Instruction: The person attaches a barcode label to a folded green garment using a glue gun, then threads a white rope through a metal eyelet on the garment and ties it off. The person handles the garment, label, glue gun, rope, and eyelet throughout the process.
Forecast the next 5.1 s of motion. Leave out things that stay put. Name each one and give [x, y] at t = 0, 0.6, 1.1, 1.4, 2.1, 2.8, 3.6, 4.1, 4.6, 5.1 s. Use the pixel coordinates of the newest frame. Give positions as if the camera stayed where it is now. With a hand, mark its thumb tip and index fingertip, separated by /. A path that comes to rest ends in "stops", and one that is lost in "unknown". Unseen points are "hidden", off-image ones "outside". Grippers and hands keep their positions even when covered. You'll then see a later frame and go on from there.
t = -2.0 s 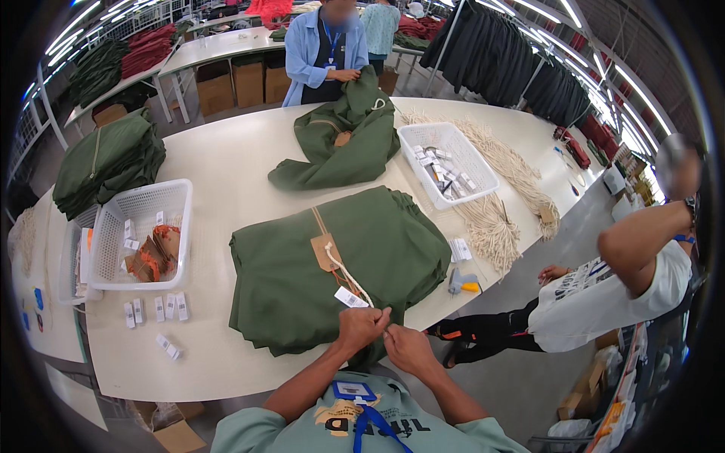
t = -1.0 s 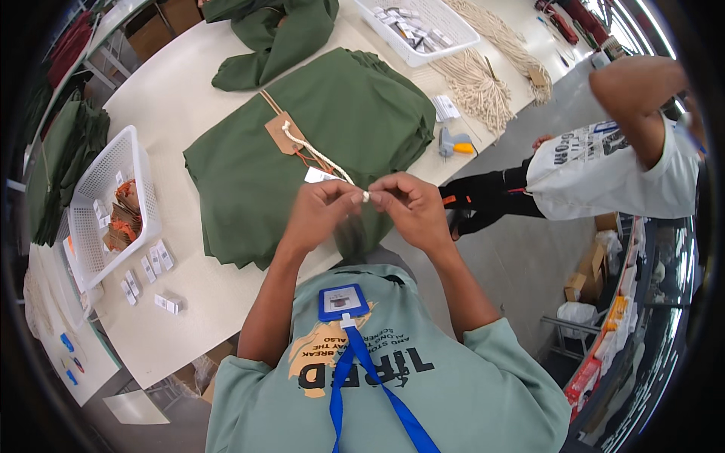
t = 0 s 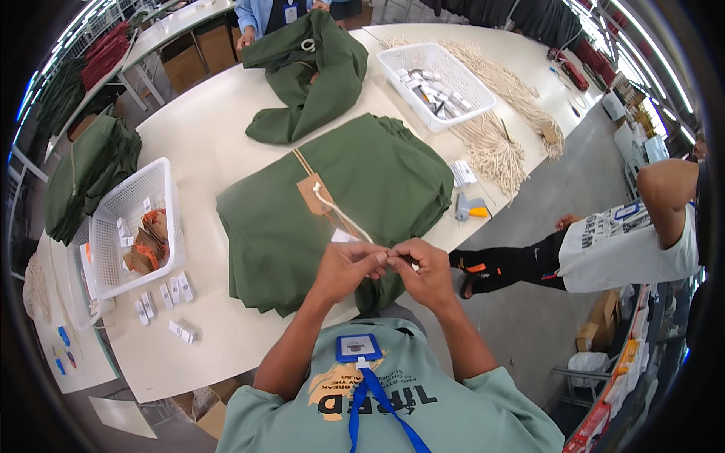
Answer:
white drawstring rope: [349, 222] [345, 217] [363, 227] [361, 226] [356, 220] [343, 222] [349, 224] [362, 227] [360, 224] [367, 230]
left hand: [382, 254]/[386, 252] [380, 257]/[383, 242] [384, 264]/[384, 266] [393, 266]/[395, 261] [386, 263]/[389, 245] [403, 265]/[405, 262] [382, 261]/[385, 244] [379, 267]/[380, 263] [393, 264]/[394, 260] [376, 231]/[379, 227]
right hand: [393, 260]/[393, 253] [391, 261]/[388, 253] [393, 266]/[393, 262] [402, 265]/[402, 262] [401, 266]/[401, 255] [408, 263]/[409, 259] [393, 266]/[392, 244] [388, 267]/[387, 264] [410, 272]/[409, 262] [508, 227]/[508, 213]

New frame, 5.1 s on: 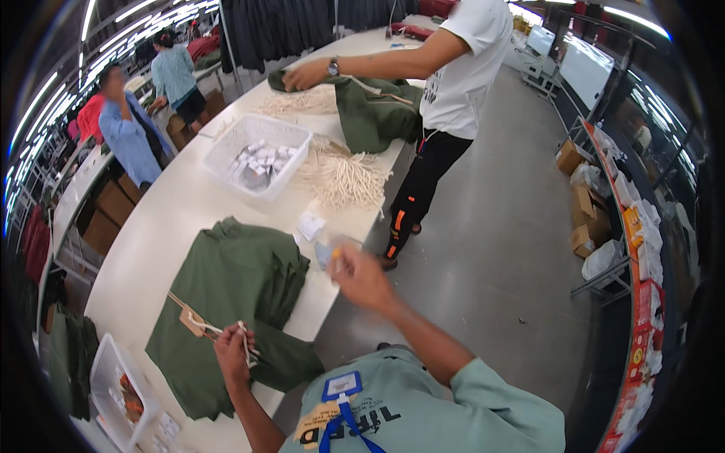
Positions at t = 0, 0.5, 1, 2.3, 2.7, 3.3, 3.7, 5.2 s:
white drawstring rope: [233, 332] [243, 343] [243, 341] [234, 338] [242, 342] [244, 343] [244, 343] [225, 337]
left hand: [240, 329]/[243, 324] [260, 341]/[261, 339] [267, 338]/[267, 334] [263, 337]/[264, 335] [270, 341]/[271, 338] [275, 336]/[276, 333] [277, 329]/[278, 326] [264, 331]/[267, 326]
right hand: [333, 269]/[331, 252] [419, 216]/[408, 206] [634, 280]/[633, 266] [631, 291]/[626, 280] [631, 297]/[627, 287] [556, 234]/[548, 224] [438, 330]/[440, 320] [378, 351]/[373, 337]

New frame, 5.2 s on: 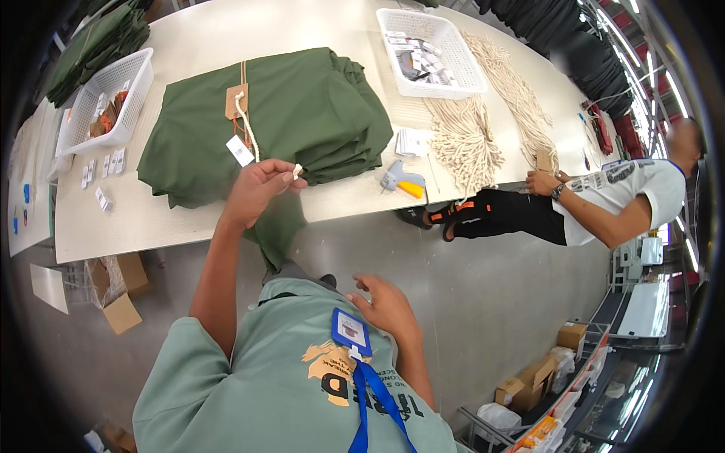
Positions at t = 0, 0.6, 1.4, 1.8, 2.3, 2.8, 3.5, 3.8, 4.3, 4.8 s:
white drawstring rope: [253, 140] [244, 127] [256, 135] [258, 141] [249, 135] [257, 144] stops
left hand: [291, 174]/[297, 172] [278, 169]/[291, 148] [294, 176]/[300, 179] [294, 184]/[300, 183] [274, 163]/[282, 168] [187, 222]/[179, 205] [159, 354]/[149, 349] [109, 346]/[104, 343] [36, 254]/[36, 253] [35, 242]/[33, 232]
right hand: [351, 294]/[359, 277] [286, 179]/[299, 148] [304, 181]/[307, 179] [301, 182]/[306, 182] [308, 187]/[310, 181] [263, 248]/[262, 245] unknown

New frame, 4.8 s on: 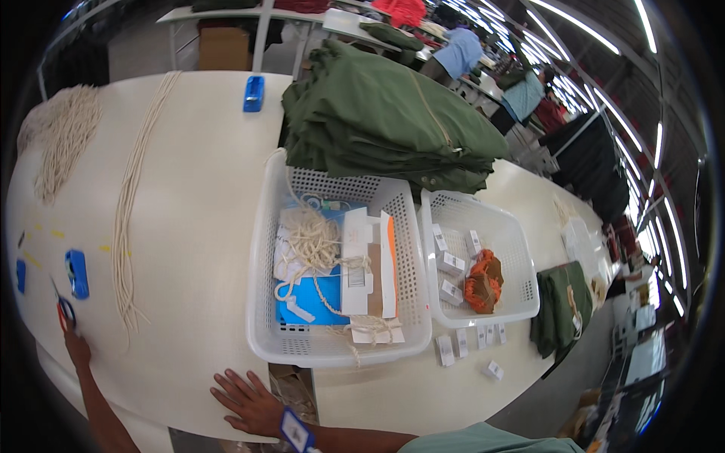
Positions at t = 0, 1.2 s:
red and blue handled scissors: [63, 308] outside
left hand: [77, 341]/[69, 318] outside
right hand: [228, 418]/[214, 387] [517, 452]/[510, 451]

